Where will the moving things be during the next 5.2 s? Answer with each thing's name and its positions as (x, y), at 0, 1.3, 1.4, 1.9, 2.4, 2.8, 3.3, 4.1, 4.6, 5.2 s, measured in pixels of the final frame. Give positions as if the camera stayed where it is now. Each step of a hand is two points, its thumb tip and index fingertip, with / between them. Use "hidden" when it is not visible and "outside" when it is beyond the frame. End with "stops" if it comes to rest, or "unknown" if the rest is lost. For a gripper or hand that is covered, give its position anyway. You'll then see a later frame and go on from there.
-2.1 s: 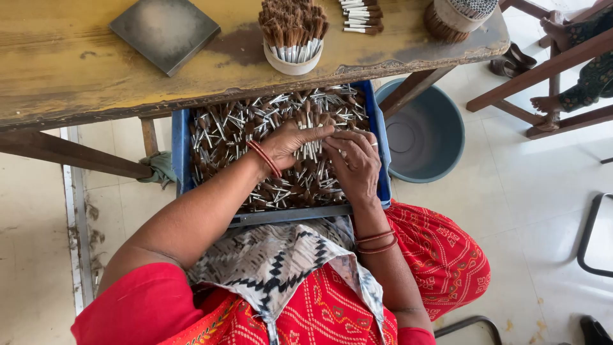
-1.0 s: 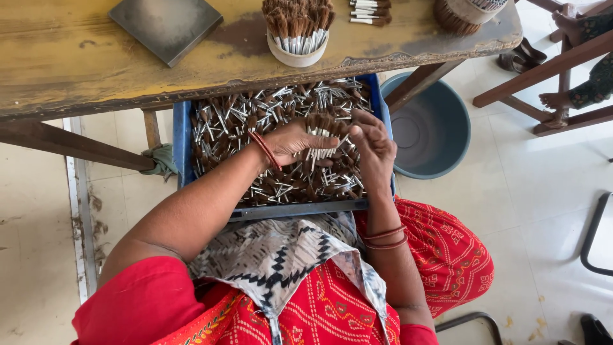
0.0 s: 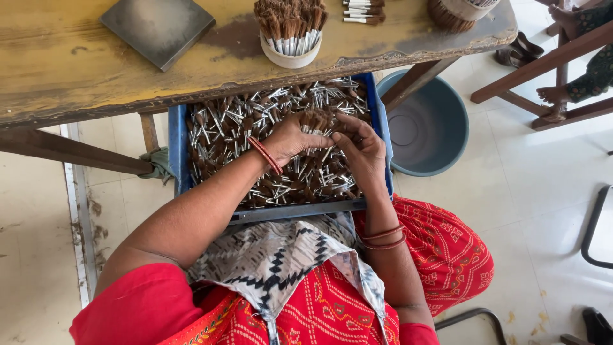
bunch of brown brush tips: (318, 132) (319, 140) (318, 140) (316, 124) (323, 135) (317, 142) (318, 143) (326, 143) (327, 149) (321, 131)
left hand: (331, 144)/(333, 124) (333, 150)/(343, 127) (329, 155)/(334, 125) (321, 116)/(327, 114) (334, 136)/(340, 126) (332, 157)/(343, 140) (330, 158)/(345, 141) (332, 157)/(336, 94) (328, 159)/(338, 98) (336, 141)/(337, 132)
right hand: (335, 136)/(339, 116) (300, 170)/(331, 105) (305, 162)/(320, 112) (321, 152)/(310, 138) (347, 129)/(347, 126) (304, 166)/(313, 113) (304, 166)/(318, 116) (330, 136)/(328, 126) (331, 139)/(330, 130) (361, 125)/(362, 118)

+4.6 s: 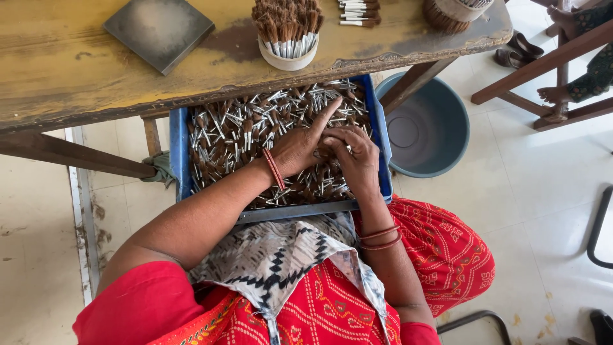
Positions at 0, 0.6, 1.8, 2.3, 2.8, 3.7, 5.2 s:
bunch of brown brush tips: (325, 149) (319, 131) (324, 139) (325, 144) (325, 143) (324, 133) (295, 97)
left hand: (326, 159)/(335, 98) (333, 141)/(334, 131) (327, 154)/(333, 101) (330, 157)/(339, 104) (339, 153)/(338, 98) (334, 149)/(332, 117) (310, 125)/(308, 51)
right hand: (328, 139)/(327, 130) (358, 125)/(359, 117) (331, 140)/(332, 127) (332, 137)/(330, 132) (338, 132)/(332, 126) (341, 129)/(344, 115) (302, 127)/(312, 87)

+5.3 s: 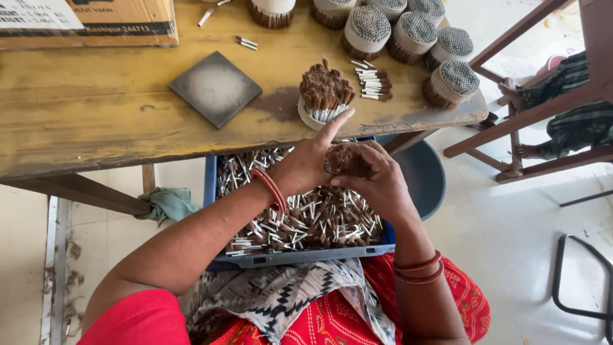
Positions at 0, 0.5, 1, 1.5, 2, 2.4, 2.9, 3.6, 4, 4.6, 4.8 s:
bunch of brown brush tips: (340, 159) (308, 87) (303, 58) (286, 37) (299, 61) (287, 46) (300, 60) (295, 58) (282, 39) (336, 63) (345, 109)
left hand: (349, 181)/(348, 108) (312, 107)/(308, 85) (316, 66)/(311, 60) (307, 50)/(306, 45) (324, 85)/(317, 9) (311, 54)/(317, 52) (318, 62)/(308, 78) (313, 60)/(307, 76) (302, 47)/(293, 34) (309, 60)/(297, 16) (324, 105)/(320, 28)
right hand: (332, 184)/(340, 150) (331, 98)/(331, 86) (324, 111)/(325, 100) (332, 85)/(344, 42) (295, 89)/(306, 50) (333, 56)/(338, 43) (329, 101)/(330, 89) (338, 86)/(330, 70) (305, 78)/(327, 14) (339, 51)/(335, 46) (341, 108)/(338, 103)

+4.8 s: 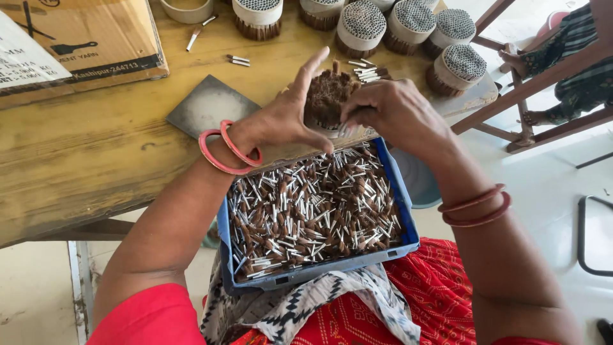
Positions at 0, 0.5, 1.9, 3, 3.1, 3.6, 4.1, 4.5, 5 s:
cardboard ring of brush tips: (329, 102) (331, 96) (330, 92) (328, 100) (328, 100) (328, 100) (328, 100) (337, 92) (338, 96)
small batch of brush tips: (370, 73) (370, 73) (372, 81) (327, 80) (327, 77) (326, 68) (358, 92) (343, 117) hidden
left hand: (329, 117)/(314, 41) (333, 134)/(325, 41) (339, 110)/(311, 35) (332, 92)/(333, 75) (326, 79)/(327, 69) (300, 51)/(320, 21) (335, 101)/(301, 10) (337, 133)/(328, 37) (339, 137)/(337, 40)
right hand: (348, 121)/(344, 116) (337, 117)/(336, 113) (378, 102)/(368, 67) (336, 87)/(343, 80) (340, 84)/(337, 68) (335, 64)/(332, 49) (360, 86)/(353, 75) (354, 117)/(337, 115) (339, 113)/(336, 110)

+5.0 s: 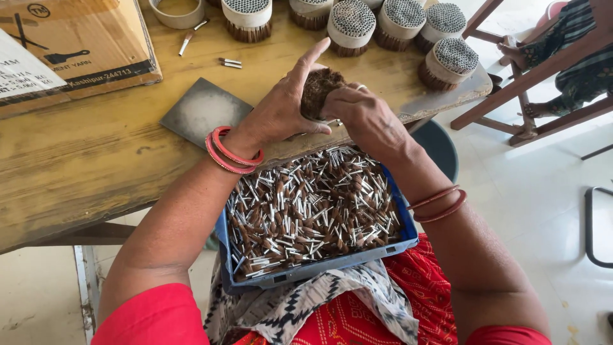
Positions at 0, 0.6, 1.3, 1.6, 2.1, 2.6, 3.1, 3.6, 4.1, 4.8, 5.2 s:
cardboard ring of brush tips: (322, 94) (316, 99) (312, 95) (308, 82) (309, 93) (314, 83) (327, 85) (309, 70) (319, 72) (317, 106) (317, 106)
left hand: (330, 136)/(322, 39) (330, 138)/(320, 40) (330, 122)/(297, 30) (323, 110)/(269, 32) (323, 127)/(291, 30) (332, 122)/(303, 31) (345, 88)/(340, 81) (292, 31)/(309, 39) (302, 30)/(320, 38) (364, 182)/(383, 177) (356, 180)/(357, 177)
right hand: (328, 111)/(326, 109) (326, 110)/(323, 116) (302, 136)/(312, 63) (331, 90)/(349, 27) (300, 124)/(311, 55) (340, 123)/(347, 101) (360, 168)/(358, 155) (312, 158)/(307, 133) (320, 113)/(322, 112) (392, 180)/(392, 174) (401, 176)/(395, 174)

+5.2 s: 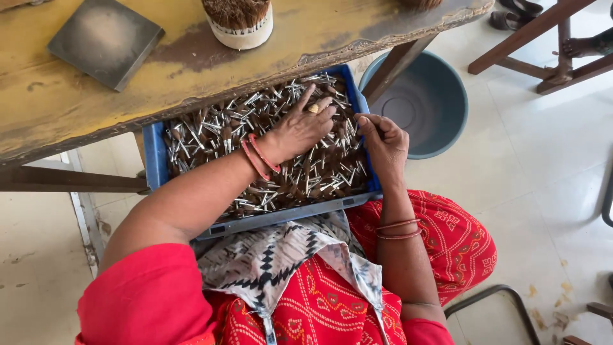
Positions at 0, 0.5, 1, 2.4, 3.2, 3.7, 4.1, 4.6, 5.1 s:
small bunch of brown brush tips: hidden (305, 136) (305, 136) (303, 145) (300, 126) (293, 131) (301, 132) (302, 132) (295, 130)
left hand: (322, 127)/(323, 123) (315, 144)/(317, 134) (311, 148)/(310, 133) (318, 148)/(324, 142) (308, 120)/(316, 123) (293, 108)/(299, 114) (315, 137)/(318, 124) (312, 139)/(313, 132) (306, 122)/(313, 120)
right hand: (361, 118)/(358, 116) (316, 139)/(311, 129) (306, 146)/(314, 113) (287, 167)/(299, 114) (323, 136)/(320, 124) (303, 165)/(293, 152) (293, 161)/(301, 119) (312, 146)/(304, 130) (308, 147)/(308, 131)

